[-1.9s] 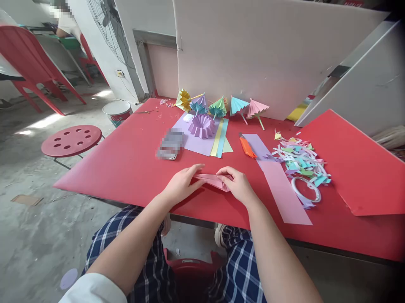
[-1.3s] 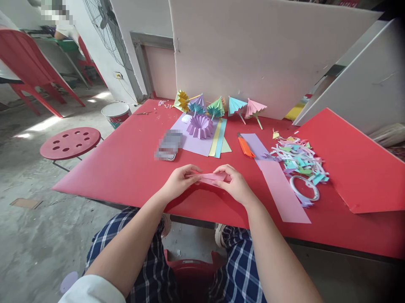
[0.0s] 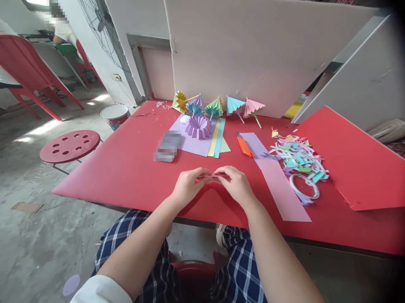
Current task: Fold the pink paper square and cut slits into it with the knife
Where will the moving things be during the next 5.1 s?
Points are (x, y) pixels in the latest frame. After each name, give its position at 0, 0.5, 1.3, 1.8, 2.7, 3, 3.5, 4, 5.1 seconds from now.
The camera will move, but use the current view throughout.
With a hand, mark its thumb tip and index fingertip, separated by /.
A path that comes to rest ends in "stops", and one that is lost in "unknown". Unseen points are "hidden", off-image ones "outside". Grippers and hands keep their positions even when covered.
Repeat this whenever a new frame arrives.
folded pink paper: (211, 177) (215, 175) (214, 175) (214, 177) (222, 180) (220, 164) (225, 166) (224, 168) (229, 167)
left hand: (210, 177)/(211, 177) (211, 175)/(212, 176) (211, 176)/(211, 178) (207, 176)/(206, 180) (214, 188)/(208, 194) (215, 174)/(212, 182) (222, 178)/(218, 186) (225, 184)/(211, 195) (223, 185)/(205, 195)
right hand: (217, 176)/(214, 176) (219, 174)/(216, 176) (220, 173)/(214, 176) (217, 175)/(216, 178) (226, 173)/(227, 163) (231, 166)/(242, 146) (220, 166)/(220, 170) (221, 167)/(223, 166) (230, 163)/(242, 151)

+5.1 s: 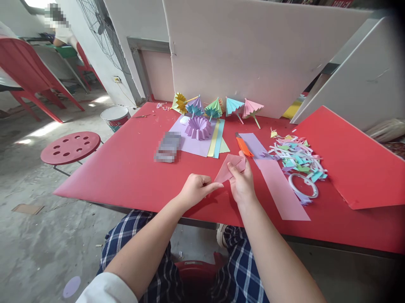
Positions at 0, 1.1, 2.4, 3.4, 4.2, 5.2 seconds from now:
folded pink paper: (228, 167) (217, 165) (220, 172) (216, 167) (223, 163) (228, 164)
left hand: (222, 184)/(205, 194) (212, 180)/(217, 179) (218, 177)/(222, 188) (216, 177)/(217, 174) (220, 177)/(220, 183) (220, 180)/(218, 193)
right hand: (230, 163)/(241, 151) (216, 172)/(216, 161) (219, 170)/(220, 178) (222, 167)/(229, 156) (218, 168)/(215, 170) (224, 164)/(225, 172)

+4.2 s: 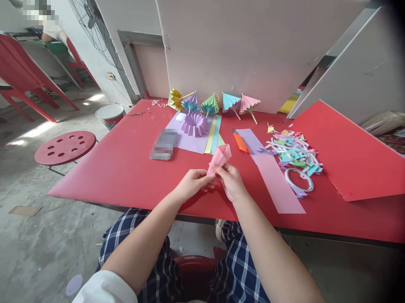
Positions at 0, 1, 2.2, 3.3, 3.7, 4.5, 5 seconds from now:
folded pink paper: (219, 159) (224, 160) (227, 159) (227, 158) (225, 158) (228, 159) (230, 158)
left hand: (216, 174)/(217, 180) (217, 176)/(215, 189) (214, 184)/(218, 192) (218, 181)/(221, 175) (218, 177)/(219, 174) (215, 180)/(214, 164) (218, 179)/(217, 166)
right hand: (214, 165)/(212, 167) (221, 161)/(221, 169) (224, 159)/(224, 167) (224, 159)/(221, 163) (220, 161)/(220, 166) (224, 159)/(223, 165) (229, 157)/(226, 160)

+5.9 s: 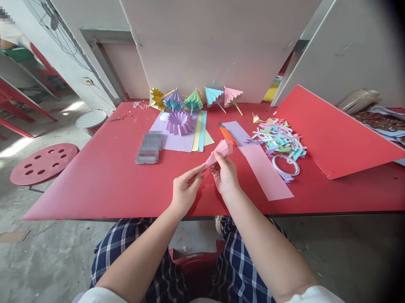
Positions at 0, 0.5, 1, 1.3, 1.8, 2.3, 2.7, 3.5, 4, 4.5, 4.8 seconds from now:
folded pink paper: (218, 153) (220, 153) (219, 152) (218, 152) (213, 153) (211, 159) (214, 185) (209, 192) (213, 192) (211, 192) (210, 192)
left hand: (201, 174)/(204, 166) (202, 173)/(203, 163) (199, 172)/(203, 163) (198, 169)/(203, 163) (203, 170)/(206, 167) (199, 172)/(201, 177) (201, 193)/(197, 178) (223, 230)/(210, 194) (222, 226)/(214, 196) (206, 208)/(208, 197) (205, 209)/(208, 203)
right hand: (216, 152)/(215, 157) (217, 151)/(214, 155) (216, 152)/(212, 154) (215, 152)/(211, 154) (206, 157)/(207, 163) (213, 156)/(217, 145) (216, 184)/(222, 163) (215, 191)/(208, 187) (220, 193)/(216, 186) (217, 195)/(211, 188) (218, 195)/(210, 192)

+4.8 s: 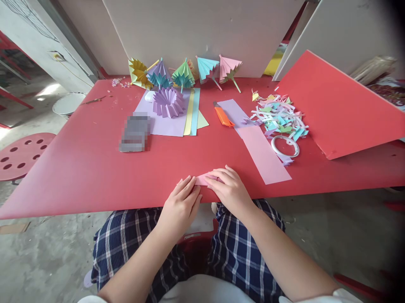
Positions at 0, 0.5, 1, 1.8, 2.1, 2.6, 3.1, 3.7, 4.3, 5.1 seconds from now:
left hand: (199, 197)/(202, 190) (207, 202)/(202, 182) (206, 201)/(203, 182) (211, 214)/(206, 184) (195, 209)/(189, 183) (187, 190)/(190, 181) (194, 183)/(197, 180) (195, 181)/(197, 181) (196, 181)/(194, 184) (191, 194)/(193, 182)
right hand: (212, 182)/(204, 179) (206, 181)/(197, 177) (212, 181)/(210, 173) (216, 182)/(215, 169) (216, 182)/(215, 169) (216, 182)/(215, 169) (210, 186)/(205, 179) stops

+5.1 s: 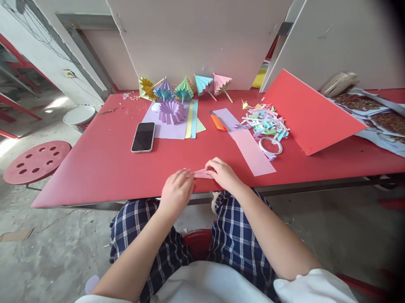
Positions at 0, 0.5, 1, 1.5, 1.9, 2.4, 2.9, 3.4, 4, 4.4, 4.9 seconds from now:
folded pink paper: (202, 174) (205, 173) (208, 173) (212, 189) (204, 132) (218, 142) (219, 145) (218, 145) stops
left hand: (193, 182)/(195, 174) (197, 195)/(190, 175) (206, 193)/(200, 171) (194, 194)/(201, 188) (197, 144)/(198, 147) (199, 154)/(199, 157) (195, 154)/(193, 156) (192, 154)/(193, 155) (191, 152)/(190, 158) (195, 153)/(194, 159) (197, 156)/(196, 163)
right hand: (209, 171)/(206, 172) (212, 170)/(210, 170) (215, 169)/(211, 170) (233, 166)/(228, 164) (204, 144)/(203, 140) (216, 142)/(216, 143) (220, 144)/(222, 142) (221, 145)/(222, 143) (217, 146)/(218, 144) stops

